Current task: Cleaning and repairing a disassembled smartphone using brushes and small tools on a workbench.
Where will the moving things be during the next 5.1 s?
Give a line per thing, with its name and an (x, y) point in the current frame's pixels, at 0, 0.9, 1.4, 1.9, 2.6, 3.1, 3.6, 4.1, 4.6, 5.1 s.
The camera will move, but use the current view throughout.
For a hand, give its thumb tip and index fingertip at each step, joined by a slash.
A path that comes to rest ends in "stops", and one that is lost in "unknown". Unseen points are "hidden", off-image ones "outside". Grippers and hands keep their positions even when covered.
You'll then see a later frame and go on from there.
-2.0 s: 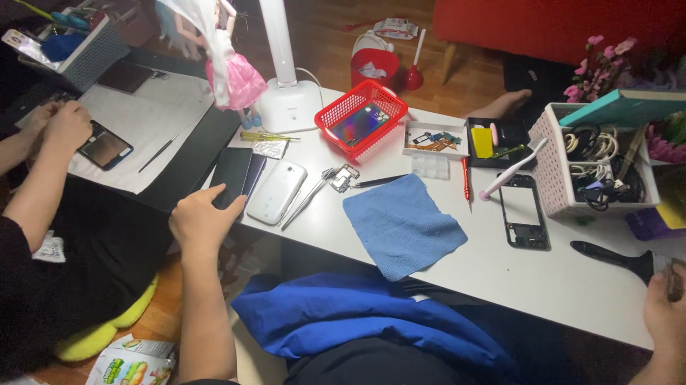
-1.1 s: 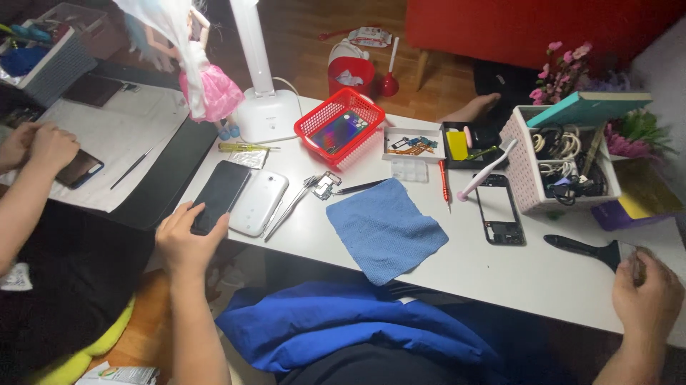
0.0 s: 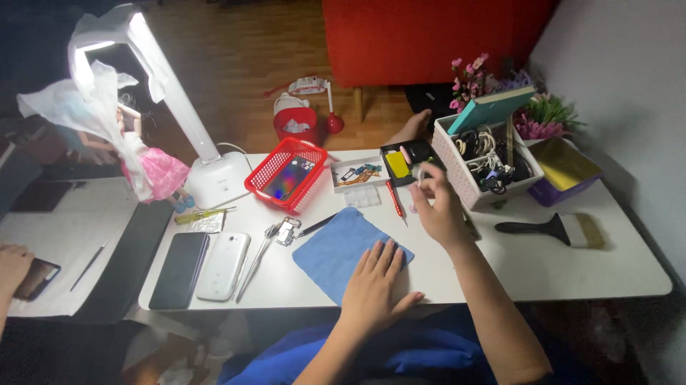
pink and white toothbrush: (420, 190) (420, 236) (423, 238) (403, 255) (403, 254) (408, 255) (413, 251) (413, 250) (367, 274) (357, 288)
left hand: (420, 296)/(399, 250) (415, 298)/(402, 253) (416, 297)/(402, 254) (416, 299)/(402, 253) (413, 297)/(404, 260) (403, 292)/(404, 265) (379, 282)/(359, 236) (373, 284)/(359, 236) (346, 267)/(341, 237) (333, 263)/(342, 262)
right hand: (413, 190)/(423, 172) (416, 271)/(409, 258) (423, 269)/(417, 264) (414, 293)/(407, 290) (413, 295)/(406, 292) (417, 296)/(409, 294) (420, 295)/(413, 290) (422, 293)/(413, 290) (365, 336)/(361, 336) (366, 330)/(358, 324)

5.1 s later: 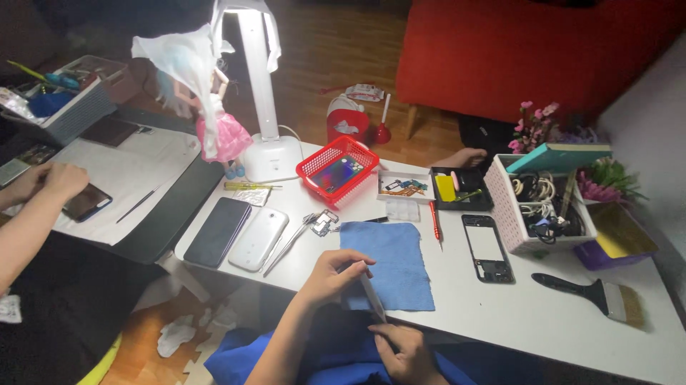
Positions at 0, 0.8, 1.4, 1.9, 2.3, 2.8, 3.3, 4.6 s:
pink and white toothbrush: (372, 296) (444, 330) (458, 338) (475, 351) (482, 350) (503, 350) (503, 344) (500, 289)
left hand: (365, 264)/(373, 265) (390, 311)/(390, 310) (421, 353)/(406, 355) (434, 373)/(418, 376) (433, 373)/(417, 375) (453, 369)/(424, 372) (447, 359)/(421, 373) (258, 257)/(255, 248)
right hand: (378, 338)/(370, 330) (498, 330)/(491, 325) (483, 313)/(468, 311) (496, 330)/(493, 318) (508, 324)/(506, 317) (549, 329)/(541, 332) (534, 321)/(531, 325) (470, 286)/(457, 289)

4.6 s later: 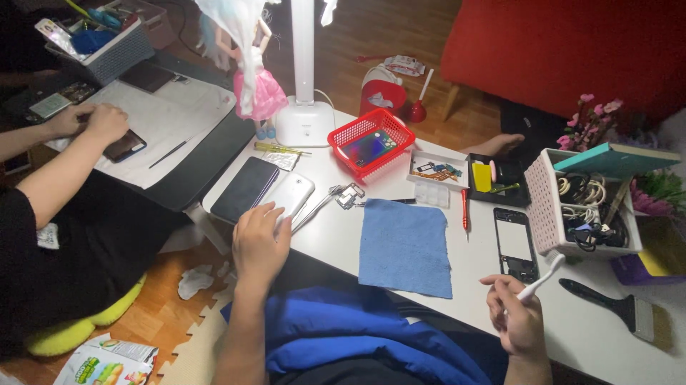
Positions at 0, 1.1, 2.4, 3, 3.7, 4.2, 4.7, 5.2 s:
pink and white toothbrush: (531, 289) (567, 314) (567, 325) (580, 314) (579, 311) (418, 219) (406, 185) (447, 162)
black opened smartphone with exposed battery: (243, 188) (243, 188) (243, 188) (246, 184) (224, 163) (373, 190) (384, 173) (405, 164)
left hand: (286, 221)/(284, 212) (289, 227)/(271, 212) (288, 221)/(276, 209) (283, 215)/(271, 214) (204, 175)/(218, 191) (336, 198)/(381, 207) (349, 178)/(388, 185) (372, 161)/(408, 175)
right hand: (497, 281)/(483, 282) (520, 305)/(512, 306) (523, 314)/(509, 309) (530, 305)/(518, 301) (530, 303)/(518, 299) (431, 236)/(426, 221) (424, 195)/(416, 192) (460, 182)/(453, 165)

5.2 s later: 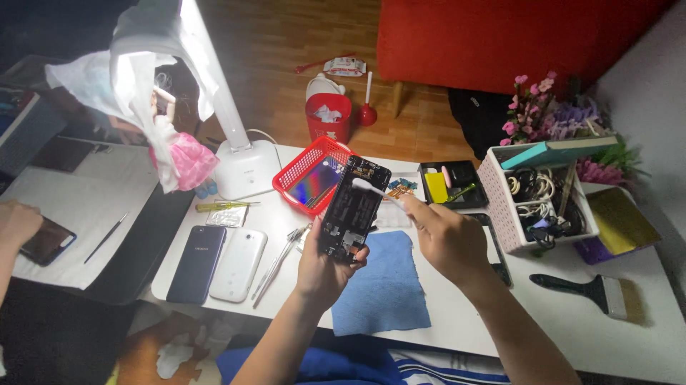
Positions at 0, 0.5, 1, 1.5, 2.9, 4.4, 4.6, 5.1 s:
pink and white toothbrush: (394, 199) (401, 225) (376, 243) (384, 250) (368, 234) (385, 229) (373, 248) (383, 227)
black opened smartphone with exposed battery: (354, 209) (358, 233) (343, 237) (338, 237) stops
left hand: (319, 215)/(360, 218) (325, 248)/(362, 245) (313, 246)/(347, 244) (311, 246)/(337, 244) (310, 247)/(336, 242) stops
right hand: (412, 218)/(401, 201) (418, 237)/(406, 224) (389, 250)/(383, 240) (391, 255)/(383, 234) (390, 247)/(382, 233) (401, 237)/(391, 226) (396, 249)/(383, 243) (401, 235)/(390, 225)

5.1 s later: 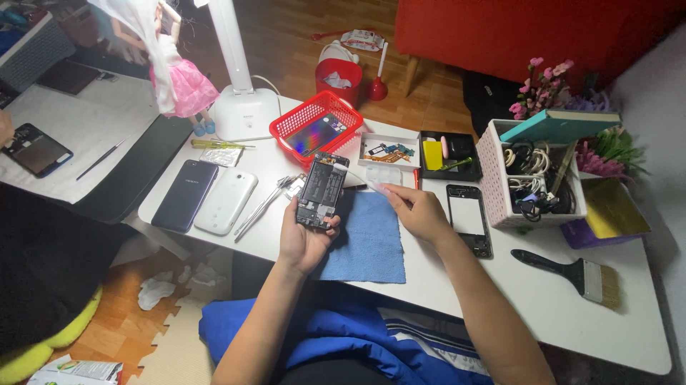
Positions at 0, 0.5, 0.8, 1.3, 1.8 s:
pink and white toothbrush: (372, 185) (367, 192) (346, 207) (347, 208) (355, 216)
right hand: (388, 194)/(379, 185) (384, 201)/(376, 193) (369, 215)/(359, 202) (369, 218)/(359, 208) (378, 219)/(369, 213)

